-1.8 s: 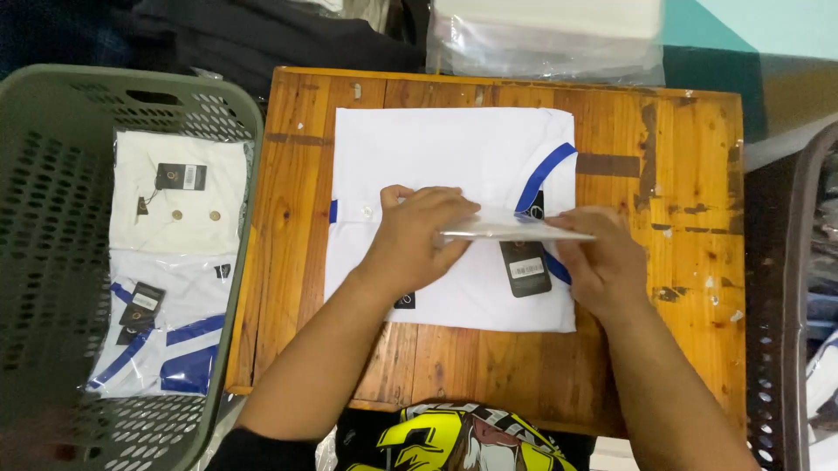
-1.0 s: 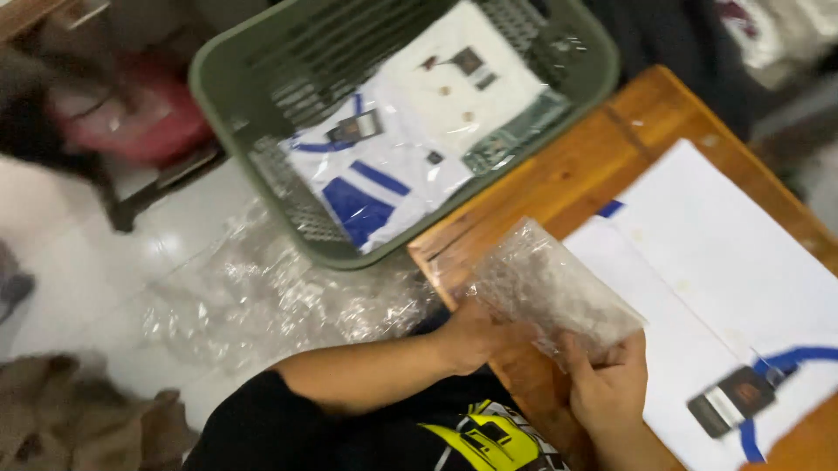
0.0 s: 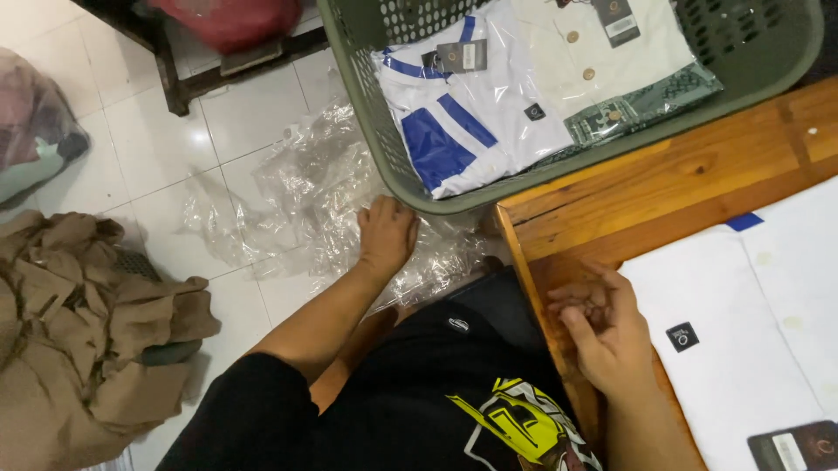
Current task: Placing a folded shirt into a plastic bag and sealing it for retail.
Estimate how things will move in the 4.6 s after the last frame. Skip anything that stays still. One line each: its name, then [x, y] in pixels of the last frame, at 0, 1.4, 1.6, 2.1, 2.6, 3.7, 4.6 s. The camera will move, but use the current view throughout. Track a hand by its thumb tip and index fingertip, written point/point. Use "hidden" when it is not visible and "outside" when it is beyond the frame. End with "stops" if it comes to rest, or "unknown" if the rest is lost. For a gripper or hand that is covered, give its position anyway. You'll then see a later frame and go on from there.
folded white shirt with blue collar: [759, 334] [759, 334] [759, 334] [759, 334] [684, 268] [735, 379] [734, 390]
clear plastic bag: hidden hidden [422, 77] [502, 98] outside outside outside
left hand: [417, 221]/[410, 214] [425, 208]/[422, 194] [433, 225]/[428, 196] [414, 274]/[408, 283] [605, 260]/[611, 217] [753, 416]/[780, 364] [784, 379]/[822, 371]
right hand: [568, 310]/[586, 265] [416, 243]/[418, 208] [397, 218]/[414, 193] [414, 286]/[399, 252] [628, 379]/[661, 343] outside outside

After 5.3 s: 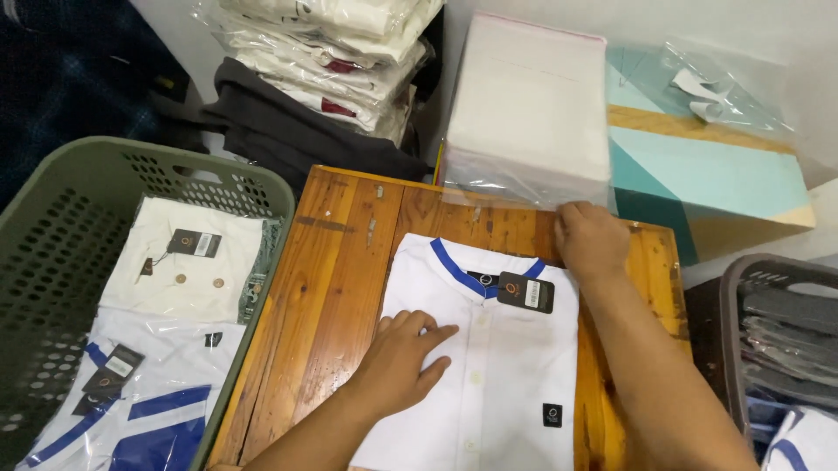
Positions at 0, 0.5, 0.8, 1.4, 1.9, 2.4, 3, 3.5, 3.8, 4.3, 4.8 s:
clear plastic bag: [528, 131] [549, 204] [556, 238] [482, 259] [427, 234] [443, 230] [466, 229] [581, 236] [589, 222] [560, 205] [529, 206]
left hand: [447, 358]/[456, 329] [459, 312]/[458, 256] [504, 334]/[495, 263] [366, 248]/[384, 245] [329, 237]/[336, 220] [332, 233]/[370, 219] [382, 245]/[394, 214] [429, 220]/[406, 200] [465, 269]/[501, 267] [451, 261]/[452, 258] [419, 238]/[423, 237]
right hand: [564, 218]/[566, 221] [541, 294]/[542, 292] [504, 350]/[504, 342] [571, 297]/[608, 244] [538, 322]/[567, 258] [554, 294]/[572, 276] [551, 305]/[561, 272] [622, 286]/[653, 281] [541, 324]/[523, 318] [541, 301]/[542, 280] [573, 278]/[578, 278]

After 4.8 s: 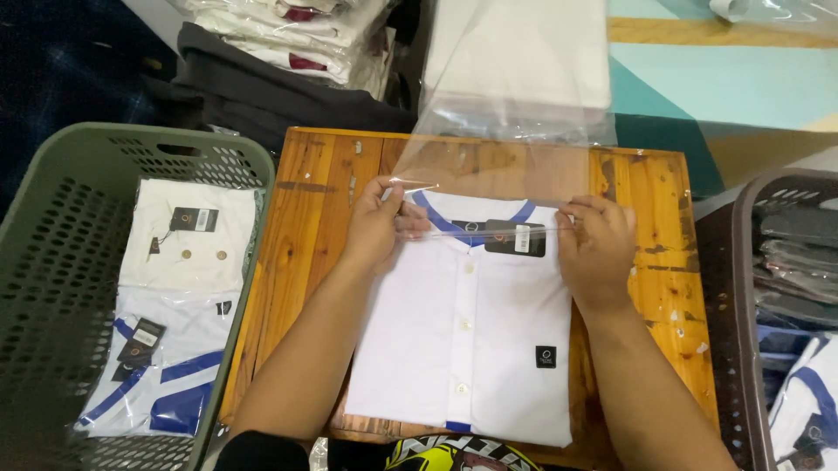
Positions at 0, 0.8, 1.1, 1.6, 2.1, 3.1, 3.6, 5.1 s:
clear plastic bag: [504, 137] [549, 180] [524, 148] [506, 143] [489, 155] [505, 171] [600, 165] [457, 149]
left hand: [396, 186]/[401, 185] [511, 286]/[467, 192] [448, 227]/[428, 189] [443, 222]/[437, 211] [418, 191]/[413, 202] [512, 284]/[510, 263] [421, 217]/[470, 203] [397, 197]/[386, 194]
right hand: [558, 211]/[563, 211] [489, 284]/[488, 279] [512, 274]/[510, 269] [566, 215]/[565, 217] [561, 216]/[572, 210] [559, 220]/[619, 208] [541, 268]/[512, 256] [548, 234]/[587, 210]

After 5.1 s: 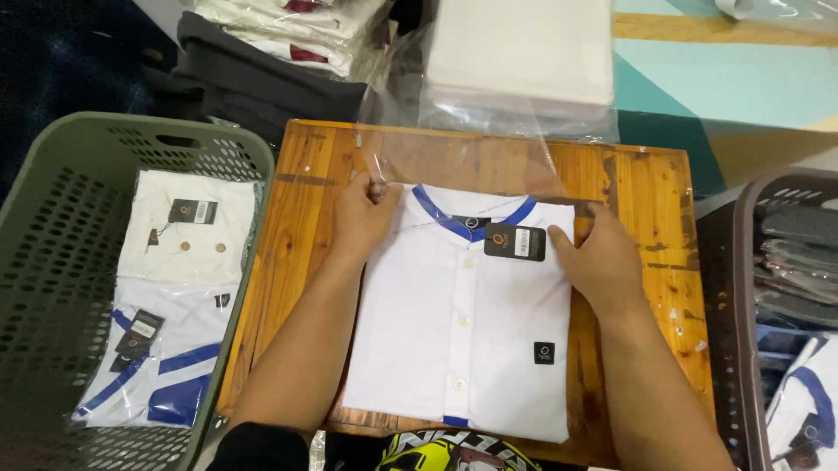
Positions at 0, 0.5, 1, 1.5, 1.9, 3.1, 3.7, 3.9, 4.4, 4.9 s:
folded white shirt with blue collar: [462, 310] [465, 314] [502, 305] [525, 304] [528, 300] [528, 330] [529, 332] [533, 326] [516, 333] [535, 321]
clear plastic bag: [458, 144] [464, 140] [445, 131] [437, 147] [432, 134] [465, 126] [465, 126] [465, 126] [474, 132] [465, 121]
left hand: [398, 191]/[387, 188] [392, 204]/[396, 206] [405, 213]/[412, 218] [376, 209]/[366, 195] [389, 245]/[408, 221] [484, 250]/[480, 224] [470, 242]/[480, 228] [479, 240]/[485, 227] [480, 164]/[501, 125] [467, 184]/[465, 136]
right hand: [548, 231]/[588, 208] [528, 248]/[563, 236] [543, 228]/[576, 208] [541, 217]/[559, 183] [553, 223]/[551, 210] [450, 286]/[498, 226] [489, 253]/[499, 252] [493, 254]/[508, 246] [489, 272]/[502, 270] [511, 248]/[530, 250]

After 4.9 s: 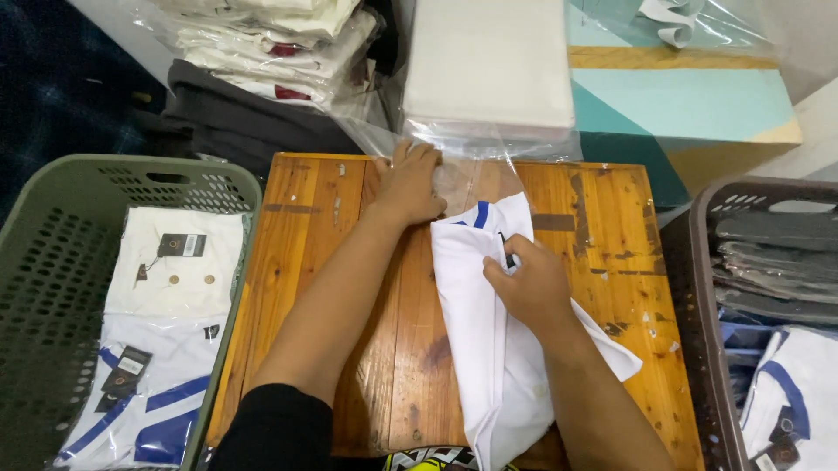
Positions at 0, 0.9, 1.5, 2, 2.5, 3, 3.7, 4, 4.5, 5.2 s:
folded white shirt with blue collar: [515, 330] [527, 316] [517, 324] [528, 317] [549, 315] [533, 331] [514, 332] [502, 320] [485, 323] [483, 317]
clear plastic bag: [439, 147] [409, 169] [413, 176] [432, 178] [431, 179] [428, 183] [439, 163] [425, 147] [416, 152] [412, 149]
left hand: [444, 204]/[439, 160] [397, 202]/[377, 197] [419, 218]/[426, 178] [412, 222]/[418, 185] [396, 262]/[403, 237] [408, 248]/[418, 240] [422, 253]/[429, 227] [416, 253]/[425, 216] [390, 249]/[422, 234] [386, 245]/[406, 233]
right hand: [487, 261]/[505, 262] [513, 248]/[526, 248] [497, 254]/[513, 253] [511, 247]/[526, 246] [541, 246]/[554, 247] [514, 264]/[533, 262] [489, 261]/[502, 256] [476, 249]/[489, 244] [463, 240]/[473, 238] [513, 228]/[536, 224]

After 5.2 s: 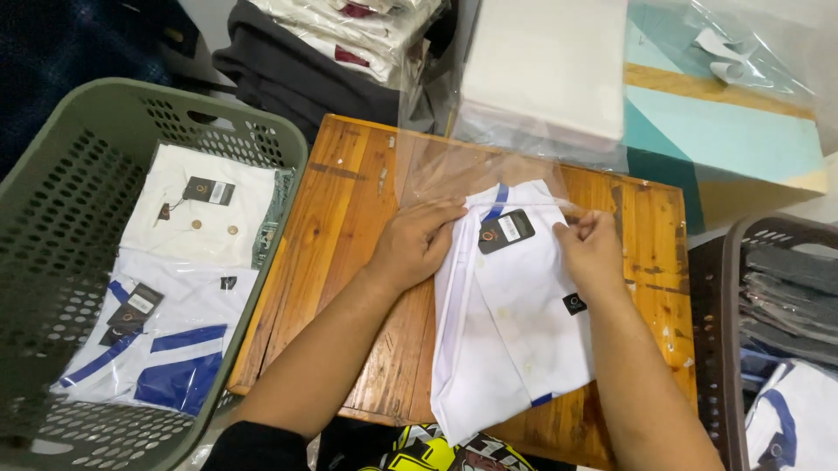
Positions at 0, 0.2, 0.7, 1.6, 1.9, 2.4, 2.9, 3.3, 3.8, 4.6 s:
folded white shirt with blue collar: [513, 307] [517, 309] [507, 300] [495, 299] [496, 304] [495, 304] [496, 304] [495, 306] [495, 315] [498, 327]
clear plastic bag: [482, 131] [485, 134] [480, 137] [519, 156] [524, 158] [527, 161] [528, 166] [527, 169] [534, 186] [544, 202]
left hand: [447, 220]/[471, 211] [468, 230]/[464, 204] [432, 217]/[445, 194] [443, 214]/[421, 174] [429, 211]/[432, 191] [439, 211]/[434, 196] [457, 253]/[445, 192] [429, 196]/[426, 191] [447, 228]/[455, 209] [457, 247]/[458, 218]
right hand: [559, 226]/[581, 226] [581, 228]/[590, 207] [521, 193]/[535, 192] [551, 240]/[556, 208] [565, 229]/[564, 217] [561, 236]/[564, 216] [558, 238]/[562, 221] [564, 237]/[563, 223] [593, 239]/[584, 231] [574, 280]/[591, 251]

